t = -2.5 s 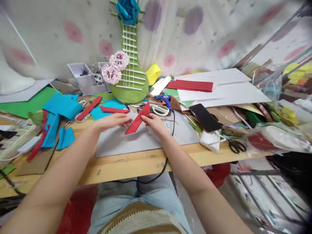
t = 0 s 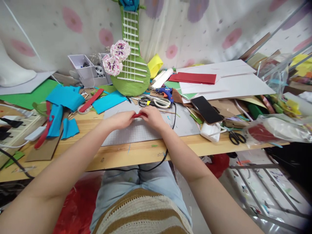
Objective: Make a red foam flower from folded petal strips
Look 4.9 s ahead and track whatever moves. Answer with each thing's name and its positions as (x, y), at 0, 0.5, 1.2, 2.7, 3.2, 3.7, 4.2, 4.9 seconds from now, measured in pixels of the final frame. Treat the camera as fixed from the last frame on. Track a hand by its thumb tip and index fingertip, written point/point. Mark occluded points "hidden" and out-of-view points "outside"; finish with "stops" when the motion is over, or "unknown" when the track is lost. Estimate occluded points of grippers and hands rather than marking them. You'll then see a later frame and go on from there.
left hand: (133, 119)/(134, 120) (127, 119)/(129, 118) (124, 119)/(125, 118) (138, 117)/(137, 120) (138, 117)/(140, 117) (141, 120)/(141, 123) (142, 122)/(140, 127) (140, 120)/(140, 124)
right hand: (140, 116)/(138, 116) (141, 118)/(140, 117) (143, 119)/(142, 119) (141, 100)/(139, 99) (129, 109)/(122, 113) (137, 104)/(131, 107) (141, 99)/(136, 103) (138, 102)/(133, 107)

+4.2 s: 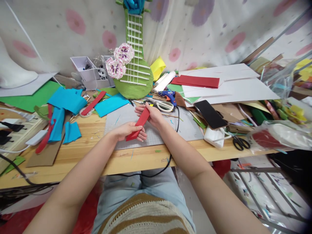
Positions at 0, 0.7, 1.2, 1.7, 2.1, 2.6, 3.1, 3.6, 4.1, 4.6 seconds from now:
red foam petal strip: (139, 124) (143, 116) (152, 113) (144, 118) (141, 121) (137, 122) (128, 118) (122, 111) (125, 107) (126, 106)
left hand: (145, 126)/(144, 131) (143, 124)/(144, 128) (139, 133)/(141, 135) (147, 120)/(148, 123) (145, 124)/(145, 127) (141, 121)/(143, 125) (133, 117)/(135, 120) (125, 114)/(128, 113) stops
right hand: (145, 103)/(139, 107) (141, 106)/(136, 110) (149, 104)/(145, 106) (138, 110)/(133, 113) (136, 112)/(132, 116) (135, 111)/(131, 115) (143, 107)/(140, 107) (159, 103)/(156, 102) (156, 109)/(158, 104) (156, 110)/(158, 105)

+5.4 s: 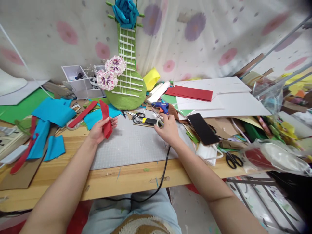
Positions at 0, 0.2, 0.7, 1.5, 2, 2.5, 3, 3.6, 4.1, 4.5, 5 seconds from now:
red foam petal strip: (106, 120) (113, 122) (112, 127) (126, 133) (129, 136) (128, 146) stops
white-handled scissors: (158, 120) (153, 122) (151, 124) (154, 124) stops
small translucent white spool: (73, 125) (73, 125) (73, 125) (73, 125) (76, 124) (78, 120) (107, 134) (125, 142) (128, 137) (116, 137) (109, 143)
left hand: (109, 119)/(112, 119) (117, 123)/(120, 124) (118, 126)/(119, 126) (135, 133)/(130, 130) (81, 128)/(76, 127) (78, 122)/(76, 123) (104, 137)/(103, 136) (123, 138)/(120, 135) (119, 131)/(112, 132) (110, 123)/(104, 123) (106, 124)/(106, 125)
right hand: (156, 125)/(159, 115) (152, 129)/(151, 118) (149, 132)/(149, 123) (128, 126)/(130, 126) (132, 130)/(132, 120) (134, 127)/(135, 117) (121, 137)/(120, 127) (124, 137)/(123, 140) (126, 134)/(125, 136) (118, 128)/(119, 124) (103, 130)/(106, 129)

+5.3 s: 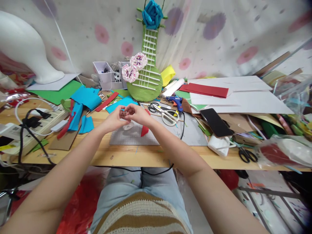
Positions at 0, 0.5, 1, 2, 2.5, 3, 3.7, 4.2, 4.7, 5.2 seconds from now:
white-handled scissors: (167, 116) (167, 116) (167, 116) (169, 114) (161, 118) (158, 121) (156, 121) (155, 119) (154, 119) (175, 117)
small translucent white spool: (128, 126) (127, 124) (127, 125) (133, 123) (133, 124) (134, 123) (134, 123) (134, 123) (134, 123) (131, 122)
left hand: (132, 123)/(129, 111) (129, 118)/(126, 110) (133, 116)/(129, 114) (135, 117)/(132, 116) (136, 118)/(129, 112) (136, 120)/(134, 117) (136, 119)/(138, 114) (136, 119)/(137, 111) (137, 119)/(136, 110) (134, 117)/(132, 107)
right hand: (126, 118)/(125, 112) (124, 111)/(129, 108) (129, 110)/(133, 108) (170, 118)/(170, 114) (158, 125)/(161, 116) (154, 128)/(158, 122) (156, 129)/(159, 122) (152, 125)/(157, 121) (150, 125)/(157, 121) (176, 119)/(178, 117)

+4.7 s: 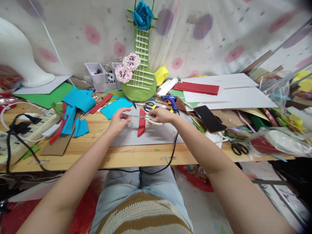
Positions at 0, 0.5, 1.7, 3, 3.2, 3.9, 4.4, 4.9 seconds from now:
white-handled scissors: (150, 118) (170, 116) (174, 117) stops
small translucent white spool: (129, 123) (127, 122) (127, 127) (115, 126) (114, 127) hidden hidden hidden
left hand: (133, 119)/(131, 110) (129, 118)/(127, 107) (131, 124)/(133, 113) (121, 115)/(107, 104) (120, 114)/(106, 103) (103, 122)/(95, 115) unknown
right hand: (146, 125)/(152, 120) (171, 117)/(173, 115) (133, 110)/(134, 112) (119, 121)/(121, 118) (120, 118)/(122, 119) (136, 116)/(137, 117) (141, 115)/(142, 116) (151, 112)/(153, 113)

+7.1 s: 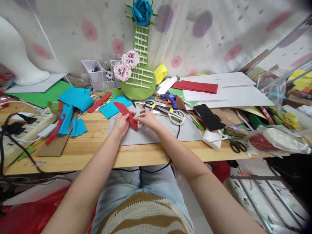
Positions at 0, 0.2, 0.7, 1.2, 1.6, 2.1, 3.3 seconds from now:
red foam petal strip: (126, 115) (126, 114) (126, 114) (125, 113) (130, 114) (129, 115) (138, 108)
left hand: (129, 114)/(129, 110) (128, 112)/(128, 109) (126, 111)/(128, 108) (129, 111)/(133, 111) (132, 112)/(136, 113) (131, 114)/(134, 113) (143, 117)/(138, 117)
right hand: (132, 118)/(138, 114) (132, 120)/(138, 118) (132, 121)/(136, 119) (134, 119)/(137, 118) (147, 122)/(149, 116) (148, 122)/(144, 116) (144, 122)/(140, 118)

